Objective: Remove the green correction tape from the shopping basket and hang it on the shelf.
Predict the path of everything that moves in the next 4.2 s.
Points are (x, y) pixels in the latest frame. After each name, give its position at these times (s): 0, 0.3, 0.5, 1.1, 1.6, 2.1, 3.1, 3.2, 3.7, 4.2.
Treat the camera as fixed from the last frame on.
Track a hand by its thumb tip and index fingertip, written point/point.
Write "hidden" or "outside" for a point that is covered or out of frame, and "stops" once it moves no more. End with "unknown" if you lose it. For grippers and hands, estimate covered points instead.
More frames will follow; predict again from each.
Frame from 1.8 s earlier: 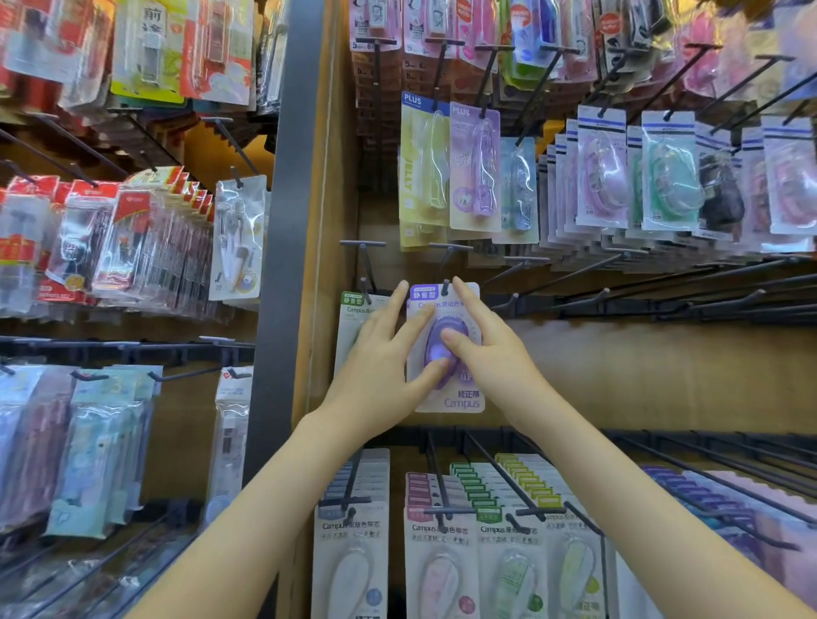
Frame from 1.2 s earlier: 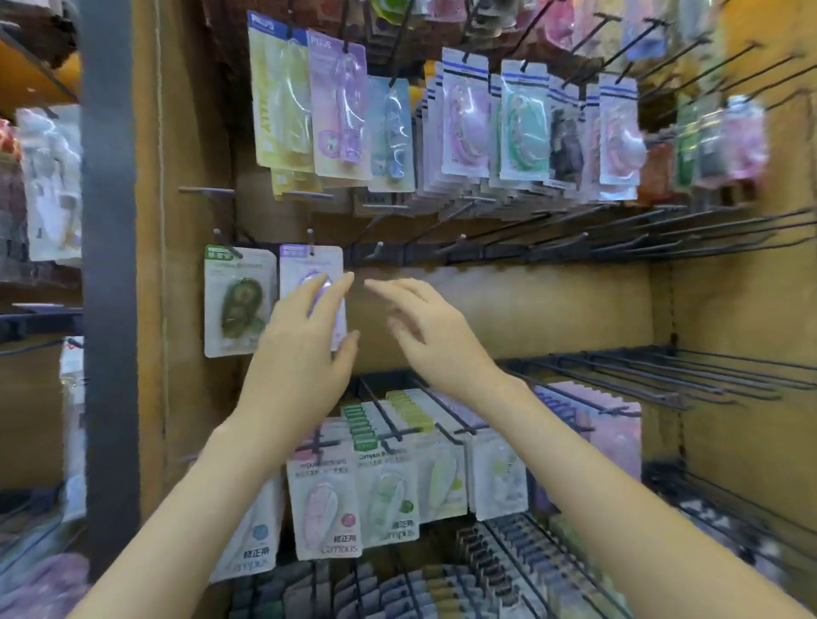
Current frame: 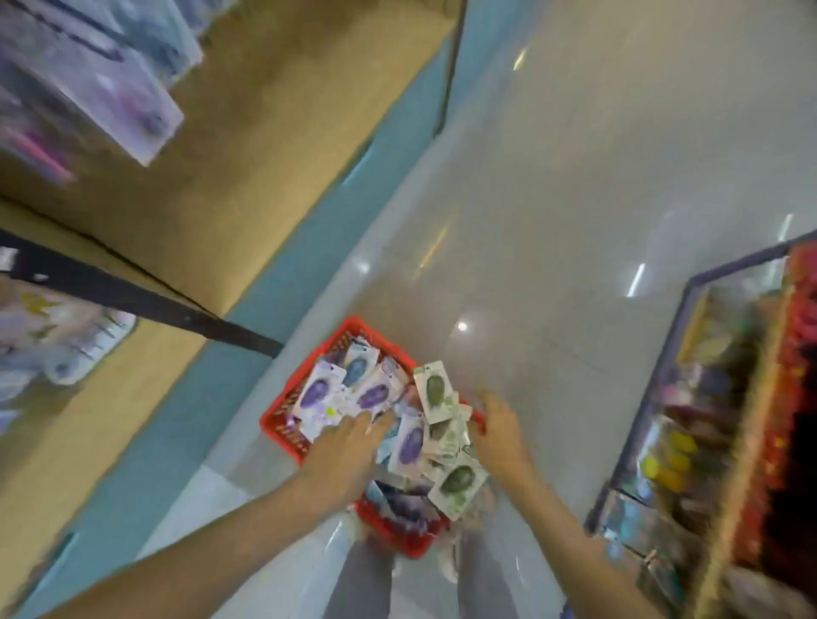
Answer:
green correction tape pack: (442, 430) (442, 430) (447, 428) (434, 410) (393, 366) hidden hidden hidden hidden hidden
green correction tape pack: (434, 391) (434, 391) (434, 385) (386, 418) (346, 364) hidden hidden hidden hidden hidden
left hand: (364, 514)/(376, 437) (420, 389)/(414, 361) (448, 392)/(417, 362) (399, 431)/(381, 421) (371, 381)/(360, 352) unknown
right hand: (468, 429)/(472, 414) (439, 430)/(463, 396) (429, 434)/(449, 410) (429, 426)/(441, 398) (378, 395)/(393, 358) unknown

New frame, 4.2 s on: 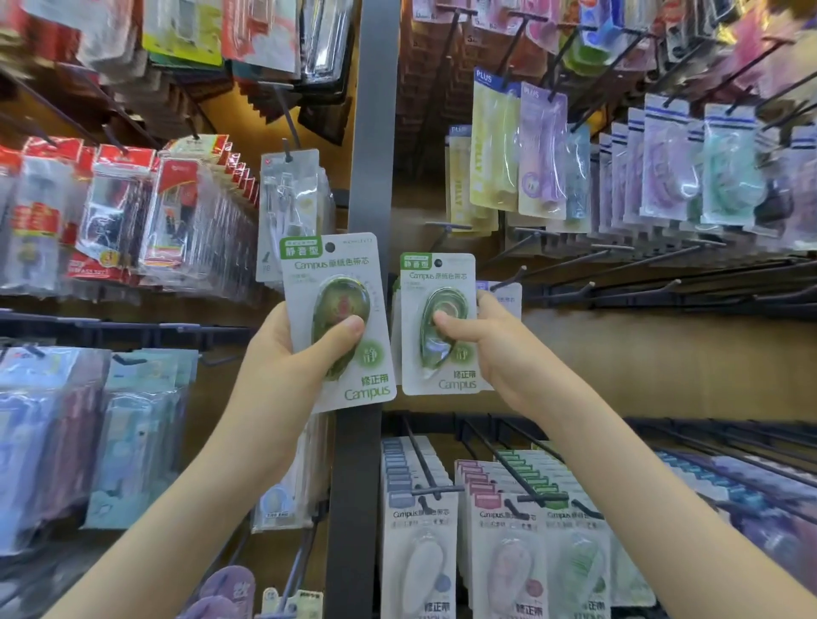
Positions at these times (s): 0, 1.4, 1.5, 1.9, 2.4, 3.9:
green correction tape pack: (338, 322) (456, 335) (457, 333) (441, 346) (433, 334) hidden
left hand: (358, 324)/(351, 295) (413, 344)/(402, 282) (409, 343)/(399, 282) (408, 341)/(398, 289) (400, 337)/(399, 287) unknown
right hand: (428, 315)/(434, 299) (460, 310)/(490, 254) (457, 308)/(470, 256) (438, 312)/(444, 259) (439, 299)/(446, 256) unknown

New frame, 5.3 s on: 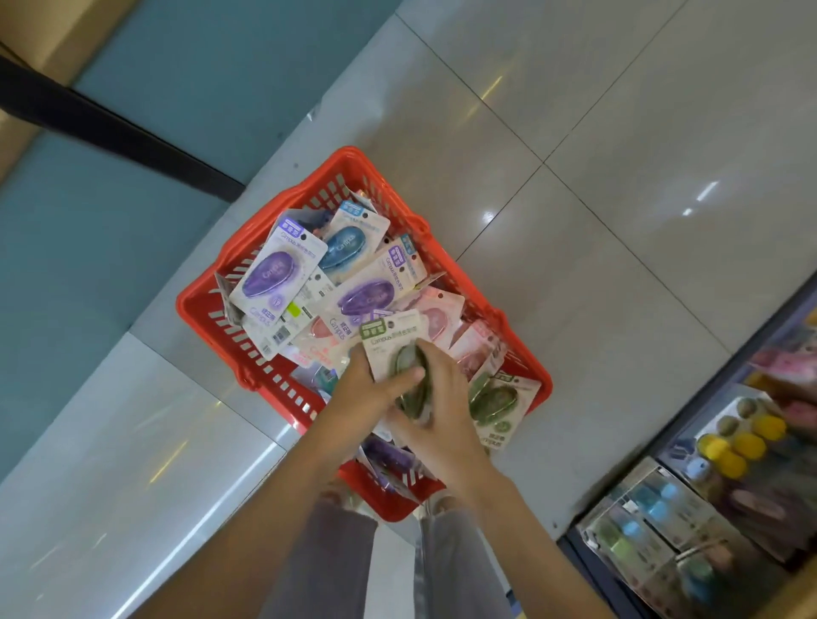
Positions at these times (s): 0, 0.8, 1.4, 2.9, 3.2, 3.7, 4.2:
green correction tape pack: (497, 406) (521, 409) hidden hidden hidden hidden hidden
green correction tape pack: (405, 370) (381, 421) hidden hidden hidden hidden hidden
left hand: (420, 372)/(402, 337) (395, 427)/(373, 368) unknown
right hand: (381, 403)/(409, 341) (533, 457)/(542, 441) unknown

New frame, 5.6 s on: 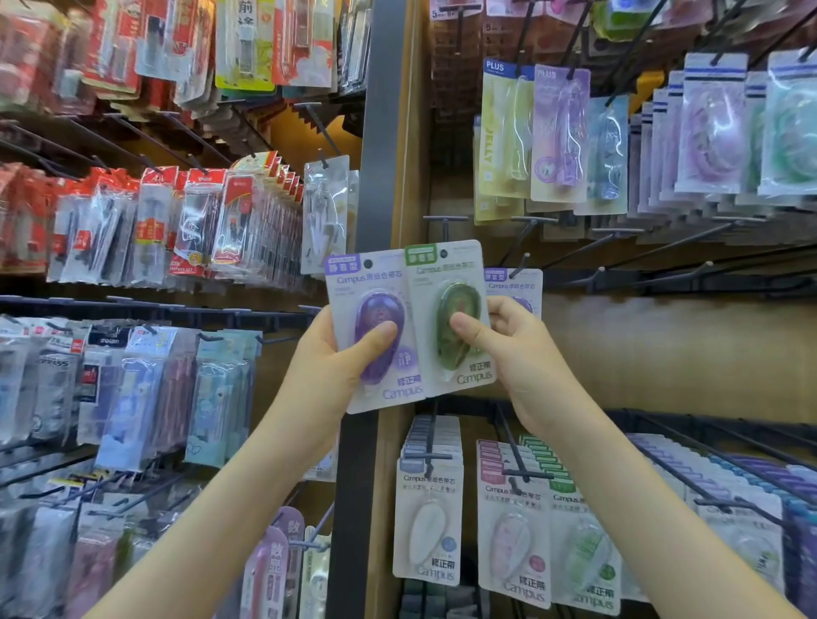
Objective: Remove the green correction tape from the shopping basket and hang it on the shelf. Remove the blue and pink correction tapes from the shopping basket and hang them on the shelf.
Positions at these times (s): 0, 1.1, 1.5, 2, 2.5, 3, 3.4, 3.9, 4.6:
purple correction tape pack: (375, 332) (339, 317) (381, 331) (508, 319) (525, 315) (510, 320) (551, 334) hidden hidden
left hand: (392, 331)/(384, 299) (356, 314)/(344, 286) (398, 329)/(388, 292) (486, 290)/(476, 281) (452, 338)/(447, 273) (451, 335)/(445, 277) (704, 529)/(672, 444) unknown
right hand: (450, 318)/(454, 306) (443, 300)/(455, 301) (442, 308)/(476, 290) (507, 320)/(524, 257) (524, 313)/(546, 254) (512, 325)/(533, 277) (767, 533)/(762, 442) unknown

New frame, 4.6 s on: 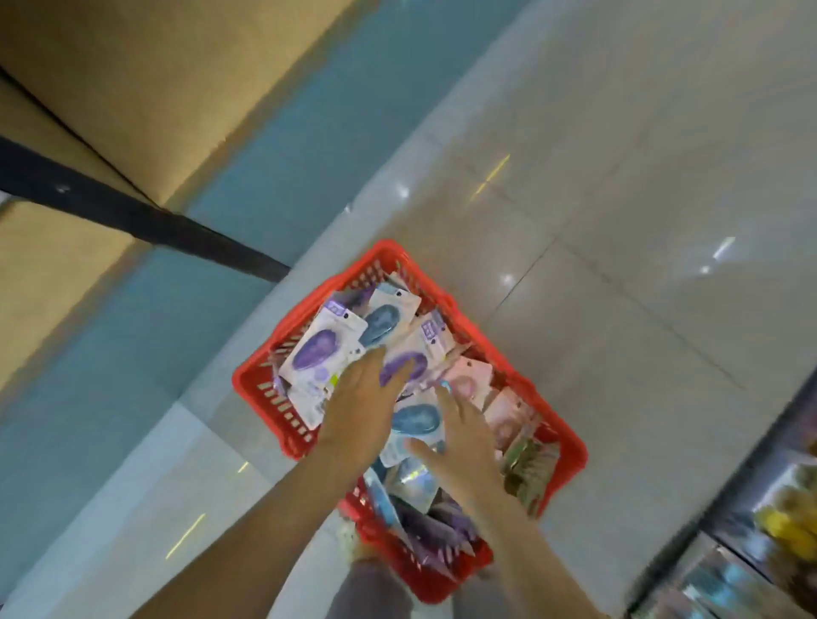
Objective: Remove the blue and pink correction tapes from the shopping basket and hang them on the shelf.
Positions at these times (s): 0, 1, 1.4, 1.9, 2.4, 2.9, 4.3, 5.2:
purple correction tape pack: (407, 364) (361, 425) (270, 391) (270, 372) (258, 364) hidden hidden hidden
blue correction tape pack: (415, 420) (380, 477) (308, 416) (311, 392) (298, 395) hidden hidden hidden
pink correction tape pack: (465, 384) (465, 384) (464, 380) (415, 351) (382, 371) hidden hidden hidden
left hand: (417, 393)/(404, 361) (388, 447)/(391, 399) (318, 401)/(295, 379) (319, 377)/(297, 360) (315, 380)/(290, 357) unknown
right hand: (400, 434)/(434, 382) (394, 473)/(392, 400) (408, 362)/(450, 368) (386, 361)/(426, 339) (367, 367)/(407, 323) unknown

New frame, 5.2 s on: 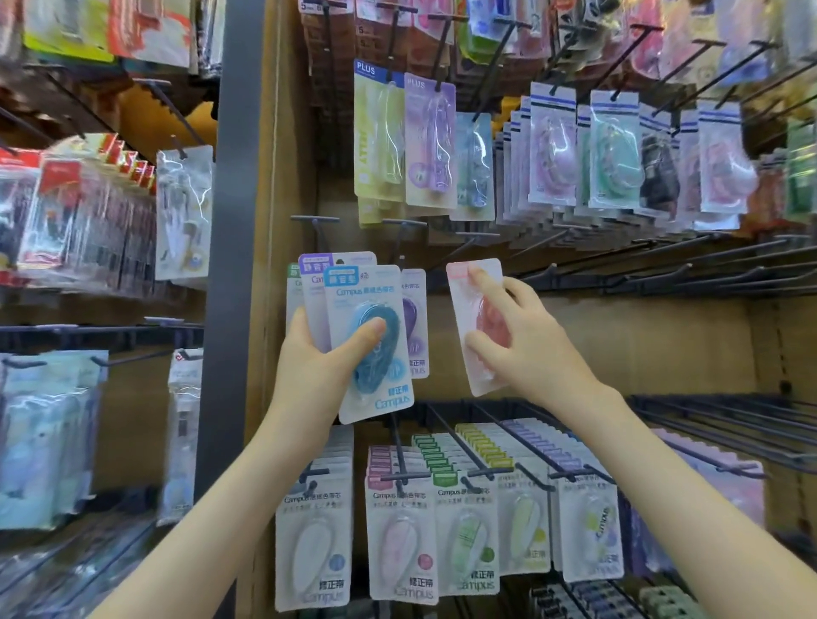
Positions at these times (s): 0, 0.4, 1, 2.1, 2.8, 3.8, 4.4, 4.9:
purple correction tape pack: (314, 296) (318, 299) (316, 311) (459, 330) (408, 323) (401, 324) (378, 315) (375, 318)
blue correction tape pack: (370, 342) (371, 343) (362, 354) (549, 321) (552, 328) (513, 328) (517, 339) (517, 339)
pink correction tape pack: (484, 325) (472, 333) (445, 328) hidden (451, 330) stops
left hand: (382, 324)/(352, 293) (384, 322)/(355, 293) (379, 337)/(349, 307) (473, 319)/(463, 297) (415, 303)/(410, 283) (412, 306)/(404, 290) (392, 302)/(381, 281) (389, 304)/(377, 283)
right hand: (469, 328)/(473, 263) (454, 331)/(458, 278) (420, 336)/(442, 287) (561, 299)/(555, 290) (560, 296)/(554, 288) (528, 312)/(556, 296) (449, 287)/(443, 243) (450, 281)/(448, 259)

